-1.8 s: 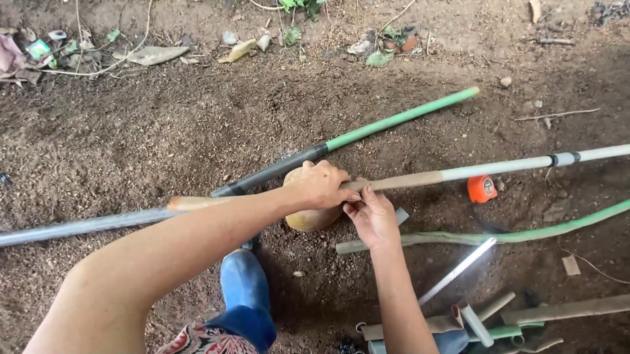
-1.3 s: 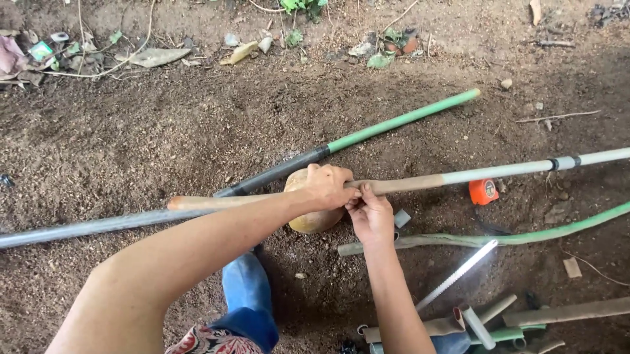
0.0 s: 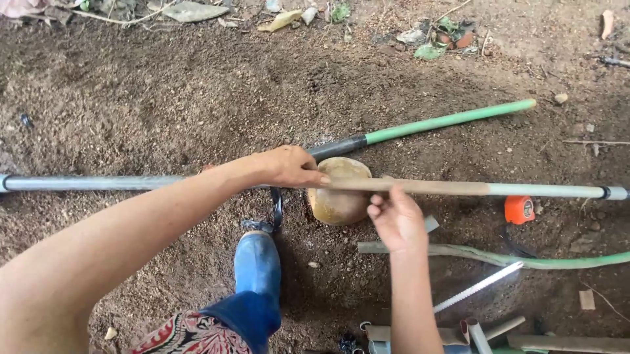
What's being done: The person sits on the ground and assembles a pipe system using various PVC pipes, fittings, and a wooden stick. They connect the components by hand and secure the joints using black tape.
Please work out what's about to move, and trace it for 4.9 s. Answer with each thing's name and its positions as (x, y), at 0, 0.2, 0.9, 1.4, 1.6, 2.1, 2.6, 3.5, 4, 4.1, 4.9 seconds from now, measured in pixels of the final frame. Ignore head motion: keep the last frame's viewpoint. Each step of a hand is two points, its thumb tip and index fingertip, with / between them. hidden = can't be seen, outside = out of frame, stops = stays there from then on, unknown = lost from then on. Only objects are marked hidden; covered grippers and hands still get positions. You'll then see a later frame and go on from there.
long tan hose joined to white pipe: (458, 188) (459, 190) (464, 189) (463, 191) (464, 194) (468, 196) (462, 193) (458, 197) (460, 189) (459, 181) (501, 175)
left hand: (327, 184)/(311, 185) (331, 189)/(320, 185) (335, 187)/(325, 182) (310, 193)/(302, 188) (314, 193)/(303, 189) (314, 190)/(302, 193) (309, 193)/(295, 197) (281, 191)/(275, 194) (256, 186)/(250, 185) (245, 186)/(241, 182) (296, 182)/(288, 173)
right hand: (399, 180)/(391, 179) (382, 181)/(382, 184) (384, 178)/(392, 186) (383, 191)/(380, 199) (359, 200)/(347, 200) (361, 184)/(350, 193) (352, 182)/(356, 190) (294, 184)/(291, 197) (282, 188)/(280, 199) (278, 190)/(275, 189) (324, 180)/(311, 186)

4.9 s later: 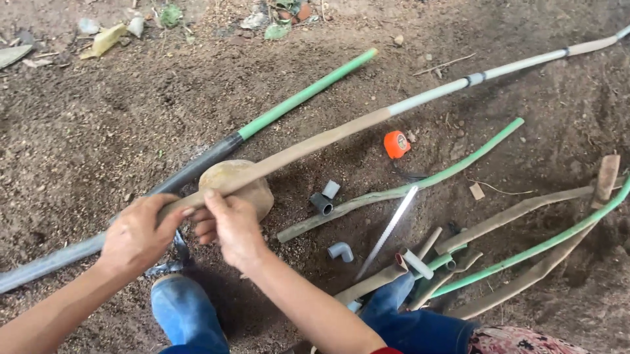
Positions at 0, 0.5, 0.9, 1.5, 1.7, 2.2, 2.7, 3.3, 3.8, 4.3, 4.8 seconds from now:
long tan hose joined to white pipe: (364, 122) (385, 119) (380, 119) (387, 118) stops
hacksaw blade: (388, 231) (388, 231) (388, 231) (385, 219) (379, 228) (378, 221) (321, 195) stops
short flattened tan hose piece: (448, 276) (448, 276) (448, 276) (448, 276) (448, 276) (448, 276) (448, 276) (448, 276) (467, 254) (449, 262) (458, 259)
left hand: (184, 210)/(174, 204) (228, 189)/(210, 177) (242, 214)/(234, 178) (226, 277)/(224, 270) (226, 269)/(222, 265) (224, 268)/(220, 266) (226, 271)/(222, 268) (231, 259)/(228, 259) (226, 260)/(224, 260) stops
right hand: (209, 195)/(199, 206) (253, 181)/(251, 193) (349, 243)/(348, 243) (366, 241)/(378, 240) (365, 245)/(373, 247) (368, 230)/(368, 228) (367, 209)/(370, 210) (426, 259)/(428, 264) (437, 257)/(441, 267) (449, 249)/(458, 253) (430, 257)/(439, 262)

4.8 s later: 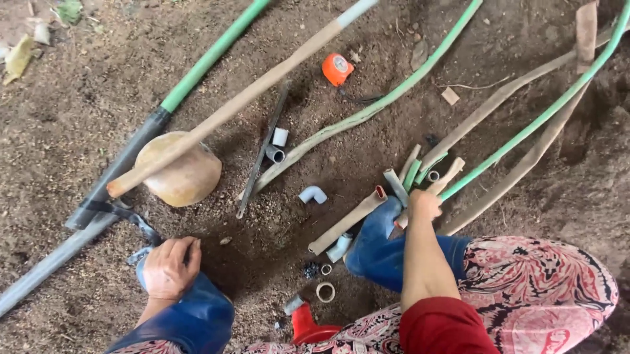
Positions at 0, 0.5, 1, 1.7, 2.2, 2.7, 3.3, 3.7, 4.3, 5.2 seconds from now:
long tan hose joined to white pipe: (311, 45) (311, 45) (311, 45) (311, 45) (311, 45) (311, 45) (311, 45) (311, 45) (311, 45) (302, 81)
short flattened tan hose piece: (438, 186) (445, 135) (404, 141) (398, 165) (398, 165) (398, 165) (398, 165) (398, 165) (398, 165) hidden
short gray pipe piece: (397, 187) (397, 187) (397, 187) (397, 187) (366, 218) (357, 213) (265, 226) (268, 230) stops
blue-gray PVC elbow: (313, 193) (313, 193) (313, 193) (313, 193) (313, 193) (313, 193) (313, 193) (321, 195) (217, 233) (128, 238)
left hand: (193, 242)/(190, 243) (199, 243)/(197, 242) (202, 245)/(200, 243) (199, 251)/(194, 250) (207, 251)/(201, 249) (205, 247)/(199, 245) (206, 248)/(201, 245) (202, 246)/(198, 243) (203, 257)/(195, 209) (117, 235)/(131, 230)
right hand: (419, 192)/(430, 194) (438, 171)/(447, 165) (396, 149)/(401, 150) (376, 206)/(374, 197) (386, 194)/(392, 187) (383, 210)/(380, 199) (288, 241)/(301, 222) (327, 205)/(321, 186) (232, 235)/(234, 212) (159, 196)/(151, 181)

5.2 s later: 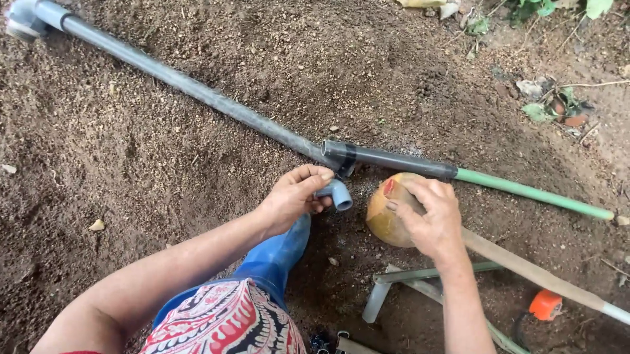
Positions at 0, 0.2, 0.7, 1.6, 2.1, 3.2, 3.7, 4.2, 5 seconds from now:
long tan hose joined to white pipe: (522, 266) (520, 268) (524, 273) (524, 270) (529, 272) (525, 268) (532, 275) stops
blue-gray PVC elbow: (337, 192) (344, 186) (366, 184) (374, 182) (361, 183) (355, 185) (360, 188) (368, 186) (373, 184)
left hand: (331, 175)/(330, 177) (336, 175)/(334, 174) (361, 177)/(352, 174) (373, 183)/(364, 167) (364, 195)/(370, 172) (368, 194)/(349, 179) (370, 202)/(369, 180) (376, 203)/(376, 178) (380, 200)/(381, 182)

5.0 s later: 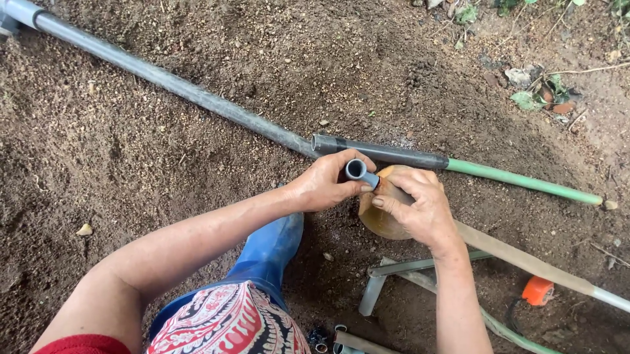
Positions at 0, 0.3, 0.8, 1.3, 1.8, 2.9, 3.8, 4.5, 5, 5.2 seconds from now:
long tan hose joined to white pipe: (516, 257) (514, 259) (511, 258) (512, 256) (511, 256) (508, 252) (503, 253) (501, 254) (505, 253) (506, 252)
blue-gray PVC elbow: (361, 173) (364, 177) (364, 176) (355, 176) (351, 175) (354, 177) (271, 93) (244, 84) stops
black tape strip: hidden hidden hidden hidden hidden hidden (321, 183) (321, 183) (340, 154) (341, 153)
left hand: (368, 190)/(370, 171) (373, 192)/(375, 173) (375, 191)/(375, 173) (365, 189)/(366, 172) (365, 188)/(365, 170) (371, 194)/(372, 174) (282, 106)/(273, 81) (307, 156)/(305, 154) (341, 159)/(336, 152) (343, 161)/(340, 162)

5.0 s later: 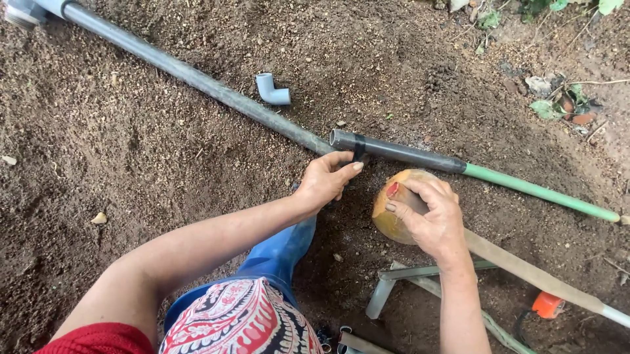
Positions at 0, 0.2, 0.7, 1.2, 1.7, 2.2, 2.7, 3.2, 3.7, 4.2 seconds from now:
long tan hose joined to white pipe: (526, 270) (528, 270) (524, 270) (515, 274) (516, 262) stops
black tape strip: (356, 160) (359, 160) (356, 156) (373, 183) (369, 234) (381, 233) (381, 234) (411, 248) (367, 253) (340, 232)
left hand: (357, 166)/(352, 159) (359, 168)/(356, 169) (358, 165)/(355, 165) (367, 198)/(369, 189) (357, 247)/(361, 240) (343, 247)/(347, 239) (327, 232)/(325, 223) (313, 221)/(314, 219) (297, 231)/(308, 231) (299, 229)/(317, 225)
right hand: (384, 207)/(398, 186) (384, 207)/(399, 186) (383, 208)/(397, 186) (415, 223)/(431, 197) (391, 225)/(366, 213) (411, 234)/(405, 213) (452, 246)/(452, 246) (502, 270)/(504, 273) (446, 270)/(448, 276) (351, 255)/(345, 256)

